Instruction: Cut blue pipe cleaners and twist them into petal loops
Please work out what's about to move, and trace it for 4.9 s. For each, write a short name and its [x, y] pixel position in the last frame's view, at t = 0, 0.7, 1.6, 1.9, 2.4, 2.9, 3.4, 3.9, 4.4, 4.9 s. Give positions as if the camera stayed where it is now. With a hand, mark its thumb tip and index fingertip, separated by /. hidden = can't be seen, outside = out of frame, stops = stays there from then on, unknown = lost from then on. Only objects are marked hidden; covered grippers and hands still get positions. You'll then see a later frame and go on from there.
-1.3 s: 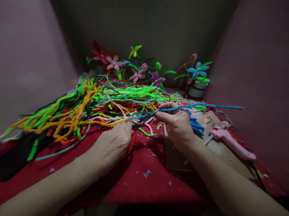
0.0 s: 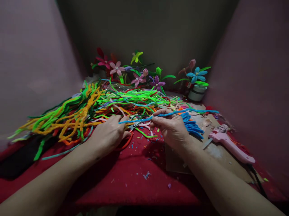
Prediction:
long blue pipe cleaner: [166, 115] [154, 118] [156, 121] [156, 120] [154, 121] [169, 117] [179, 123] [182, 120] [175, 113] [173, 114]
scissors with red and yellow handles: [128, 130] [130, 136] stops
left hand: [131, 133]/[133, 123] [142, 126]/[141, 124] [141, 126]/[140, 123] [140, 125]/[138, 124] [139, 124]/[139, 123] [111, 106]/[112, 104] [140, 129]/[141, 128] [141, 130]/[142, 127] [142, 129]/[143, 128] [142, 129]/[142, 131]
right hand: [154, 118]/[157, 116] [150, 118]/[147, 121] [147, 123]/[147, 122] [147, 122]/[147, 122] [147, 123]/[145, 124] [153, 118]/[150, 119] [143, 126]/[143, 126] [146, 125]/[145, 126] [148, 122]/[147, 124] [148, 123]/[147, 125]

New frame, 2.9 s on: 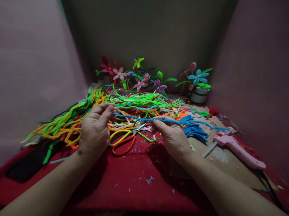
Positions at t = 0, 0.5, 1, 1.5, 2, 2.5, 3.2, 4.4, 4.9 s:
long blue pipe cleaner: [171, 121] [181, 126] [184, 123] [176, 116] [174, 117] [164, 114] [128, 158] [123, 138] [137, 114]
left hand: [114, 111]/[115, 109] [142, 133]/[143, 132] [143, 134]/[144, 130] [144, 132]/[146, 132] [144, 133]/[145, 134] [146, 137]/[139, 145] [151, 135]/[147, 143] [137, 126]/[139, 128] [126, 136]/[122, 138]
right hand: [155, 121]/[152, 122] [145, 130]/[145, 130] [147, 128]/[147, 129] [149, 126]/[148, 128] [149, 127]/[149, 128] [151, 123]/[153, 128] [151, 125]/[155, 127] [161, 112]/[164, 118] [166, 108]/[167, 113]

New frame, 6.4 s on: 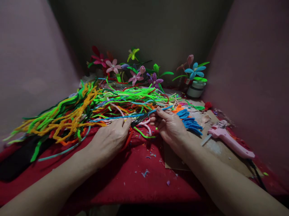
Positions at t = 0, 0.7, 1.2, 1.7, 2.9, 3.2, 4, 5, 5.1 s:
long blue pipe cleaner: [132, 116] [130, 119] [128, 120] [136, 125] [131, 115] [131, 116] [134, 116] stops
left hand: [123, 129]/[129, 125] [126, 131]/[132, 126] [128, 131]/[135, 122] unknown
right hand: [156, 107]/[158, 113] [155, 109]/[158, 113] [155, 110]/[157, 114] [145, 118]/[144, 122] [156, 109]/[157, 109] [155, 110]/[156, 110] [155, 112]/[157, 112] stops

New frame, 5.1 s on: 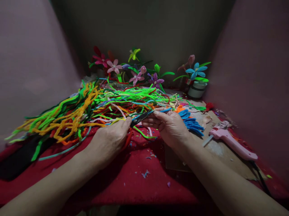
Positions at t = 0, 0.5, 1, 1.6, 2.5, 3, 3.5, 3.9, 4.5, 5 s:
right hand: [153, 112]/[156, 113] [154, 111]/[158, 110] [153, 112]/[150, 113] [153, 112]/[149, 115] [153, 112]/[149, 116] [155, 112]/[155, 114] [155, 111]/[155, 111] [154, 112]/[154, 113] [154, 112]/[156, 112] [157, 111]/[159, 108]

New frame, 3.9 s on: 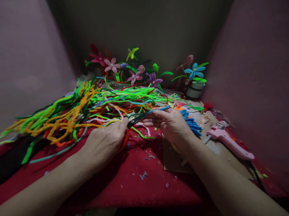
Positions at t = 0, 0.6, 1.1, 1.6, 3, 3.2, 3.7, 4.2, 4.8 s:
long blue pipe cleaner: [134, 119] [133, 120] [134, 120] [134, 120] [135, 114] [133, 116] [110, 120] [110, 120] [123, 118]
scissors with red and yellow handles: [129, 125] [129, 126] [128, 125] [129, 125] [136, 140] [136, 142] [136, 145] stops
left hand: [117, 131]/[126, 122] [117, 133]/[127, 125] [116, 130]/[126, 120] [118, 130]/[125, 121] [128, 144]/[132, 141] [134, 144]/[136, 141] [133, 117]/[141, 118] [131, 115]/[138, 118] [127, 114]/[134, 116]
right hand: [152, 112]/[152, 113] [152, 112]/[154, 112] [155, 111]/[157, 109] [154, 111]/[156, 110] [160, 108]/[161, 105] [159, 110]/[159, 107] [150, 111]/[148, 113] [155, 106]/[153, 111] [154, 106]/[153, 110]

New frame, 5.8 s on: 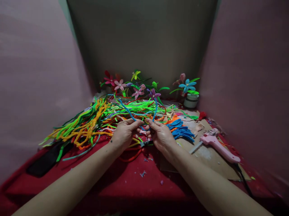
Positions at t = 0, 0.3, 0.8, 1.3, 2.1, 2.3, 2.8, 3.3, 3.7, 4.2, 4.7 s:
left hand: [143, 121]/[143, 123] [145, 123]/[145, 123] [141, 121]/[143, 123] [143, 123]/[142, 125] [147, 130]/[145, 124] [145, 129]/[144, 127] [143, 124]/[141, 126] [143, 126]/[143, 124] [143, 126]/[141, 130] [143, 128]/[142, 129] [143, 126]/[139, 128]
right hand: [148, 120]/[147, 121] [148, 120]/[146, 121] [147, 122]/[147, 120] [146, 125]/[145, 122] [142, 129]/[141, 133] [142, 132]/[142, 136] [143, 134]/[137, 128] [143, 127]/[143, 132] [141, 130]/[141, 135] [141, 134]/[141, 138] [140, 132]/[143, 135]

